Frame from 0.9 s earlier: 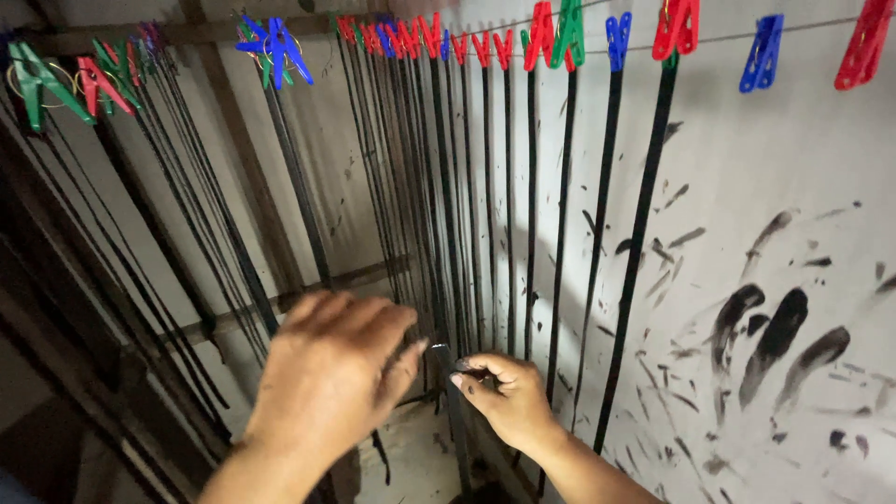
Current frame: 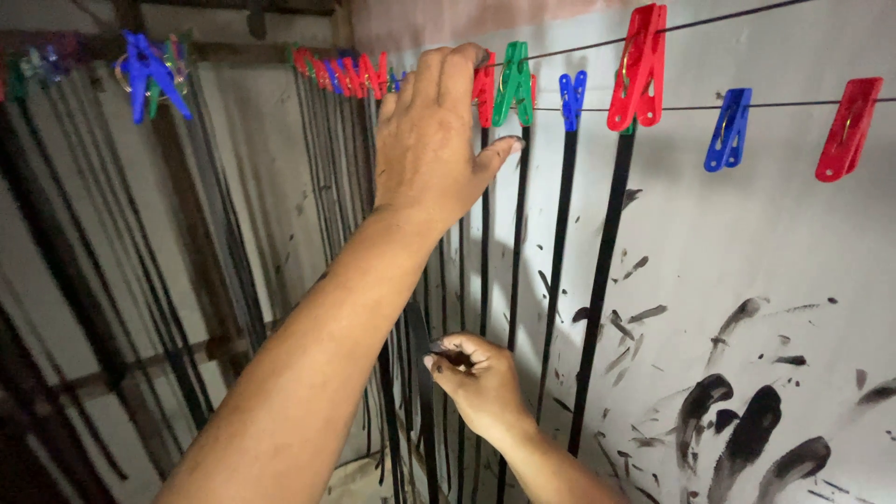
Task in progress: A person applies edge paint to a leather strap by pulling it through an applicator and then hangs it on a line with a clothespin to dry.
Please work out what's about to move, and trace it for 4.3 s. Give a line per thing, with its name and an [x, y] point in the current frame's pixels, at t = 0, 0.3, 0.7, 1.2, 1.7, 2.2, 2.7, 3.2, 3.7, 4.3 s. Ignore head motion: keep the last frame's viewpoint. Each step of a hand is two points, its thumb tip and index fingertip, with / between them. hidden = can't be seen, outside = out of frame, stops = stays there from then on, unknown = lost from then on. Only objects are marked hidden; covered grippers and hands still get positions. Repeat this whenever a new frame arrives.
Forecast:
black leather strap: [426, 399] [414, 368] [398, 313] [416, 269] [429, 253] [429, 250] [423, 245] [416, 246] [406, 241] [391, 238]
red plastic clothespin: [483, 88] [453, 80] [400, 79] [383, 77] [384, 83] [389, 84] [390, 85] [397, 84] [371, 71] [368, 76]
left hand: [512, 149]/[481, 62] [454, 115]/[455, 51] [403, 97]/[412, 55] [340, 75]/[371, 69] [352, 79]/[366, 83] [354, 71]/[380, 81] [352, 69]/[383, 80] [362, 80]/[405, 64] [358, 68]/[376, 55] [353, 76]/[372, 64]
right hand: [428, 359]/[430, 350] [421, 328]/[424, 322] [416, 267]/[415, 268] [435, 187]/[434, 189] [448, 167]/[448, 165] [445, 162]/[444, 160] [437, 163]/[434, 158] [428, 163]/[425, 141] [407, 159]/[406, 130] [400, 168]/[401, 138]

